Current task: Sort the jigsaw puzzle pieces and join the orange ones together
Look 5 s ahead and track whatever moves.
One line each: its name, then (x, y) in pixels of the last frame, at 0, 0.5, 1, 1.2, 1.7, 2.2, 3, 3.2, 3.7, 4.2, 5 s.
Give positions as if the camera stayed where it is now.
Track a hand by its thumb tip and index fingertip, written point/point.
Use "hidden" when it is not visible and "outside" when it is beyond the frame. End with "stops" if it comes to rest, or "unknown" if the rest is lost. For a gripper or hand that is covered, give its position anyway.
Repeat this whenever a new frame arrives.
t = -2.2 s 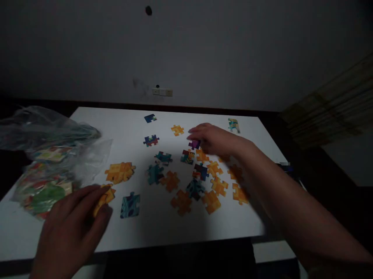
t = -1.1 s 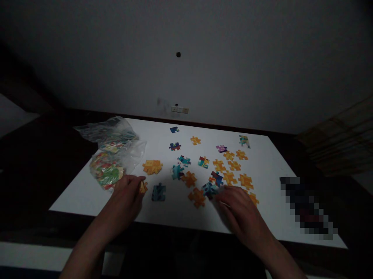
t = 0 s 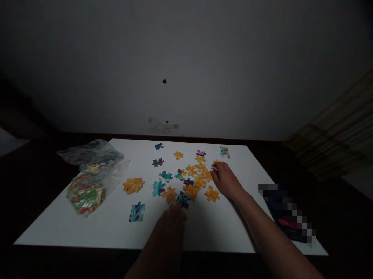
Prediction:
blue striped puzzle piece: (183, 200) (197, 196) stops
orange puzzle piece: (169, 195) (171, 189) (178, 184) stops
orange puzzle piece: (212, 195) (211, 194) (204, 186) (204, 186) hidden hidden hidden hidden hidden hidden hidden
bunch of orange puzzle pieces: hidden hidden hidden hidden hidden (212, 214) (182, 208) (185, 206) (184, 211) (186, 216) (203, 220)
bunch of orange puzzle pieces: hidden hidden hidden hidden hidden hidden (209, 220) (211, 217) (215, 211) (219, 211) (246, 208)
left hand: (172, 237)/(188, 220) (168, 201)/(167, 169) (172, 190)/(166, 162) (183, 205)/(179, 174) (196, 226)/(199, 202) (218, 227)/(217, 202) (192, 209)/(187, 197) (184, 203)/(184, 188) (183, 207)/(187, 196) (183, 214)/(185, 212) (197, 223)/(200, 213)
right hand: (213, 171)/(211, 167) (214, 205)/(211, 186) (199, 165)/(201, 164) (197, 159)/(197, 157) (220, 187)/(217, 185) (229, 204)/(223, 196) (206, 230)/(205, 207) (206, 224)/(206, 210) (216, 212)/(216, 204) (224, 209)/(222, 204) (246, 205)/(242, 198)

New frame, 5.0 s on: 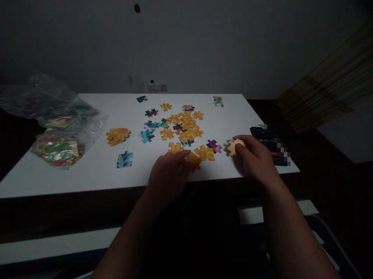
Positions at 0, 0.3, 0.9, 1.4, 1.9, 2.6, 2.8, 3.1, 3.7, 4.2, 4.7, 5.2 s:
stack of orange puzzle pieces: (118, 136) (118, 136) (118, 136) (118, 136) (118, 136) (121, 135) (121, 134) (120, 136) (167, 165) (194, 155) (199, 163) (173, 162)
purple puzzle piece: (214, 146) (214, 146) (214, 146) (214, 146) (209, 146) (210, 142) (184, 150) (147, 153) stops
bunch of orange puzzle pieces: (234, 146) (232, 142) (227, 134) (225, 140) stops
left hand: (186, 162)/(189, 155) (194, 164)/(196, 157) (199, 165)/(202, 156) (198, 168)/(199, 164) (166, 172)/(172, 164) (117, 142)/(123, 136) (116, 145)/(120, 139) (114, 146)/(121, 137) (179, 173)/(167, 156) (207, 150)/(194, 145) (211, 167)/(197, 160) (185, 158)/(175, 156)
right hand: (235, 143)/(231, 139) (219, 152)/(216, 142) (231, 133)/(228, 129) (225, 158)/(217, 149) (211, 147)/(200, 143) (214, 136)/(213, 135) (191, 143)/(187, 143) (152, 149)/(143, 145) (182, 162)/(175, 159) (216, 155)/(216, 151) (221, 138)/(217, 139) (211, 162)/(206, 155)

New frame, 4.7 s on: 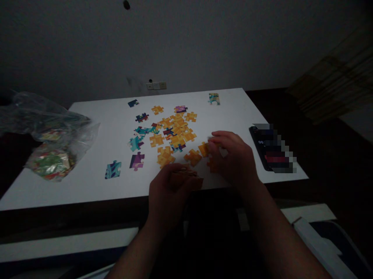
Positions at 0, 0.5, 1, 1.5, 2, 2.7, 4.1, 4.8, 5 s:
stack of orange puzzle pieces: (185, 174) (158, 174) (157, 177) (160, 178) hidden hidden hidden hidden hidden
left hand: (197, 179)/(184, 170) (170, 170)/(162, 166) (162, 177)/(157, 173) (159, 178)/(157, 171) (160, 177)/(161, 169) (153, 180)/(157, 173) (141, 185)/(139, 173) (174, 170)/(184, 161) (170, 169)/(174, 143)
right hand: (211, 145)/(207, 145) (201, 171)/(196, 163) (208, 164)/(211, 162) (200, 159)/(205, 159) (182, 146)/(175, 140) (207, 122)/(204, 124) unknown

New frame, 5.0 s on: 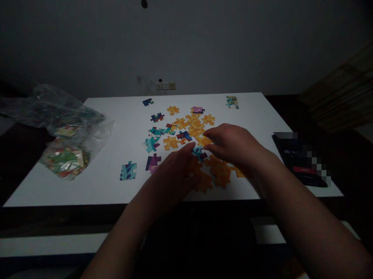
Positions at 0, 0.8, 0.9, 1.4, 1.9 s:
orange puzzle piece: hidden (196, 123) (194, 127) (249, 182) (264, 170)
left hand: (190, 174)/(197, 147) (153, 166)/(158, 164) (154, 174)/(154, 171) (184, 203)/(186, 193) (186, 169)/(180, 161)
right hand: (207, 145)/(205, 138) (196, 129)/(194, 120) (194, 133)/(193, 129) (252, 185)/(254, 172) (274, 171)/(269, 160)

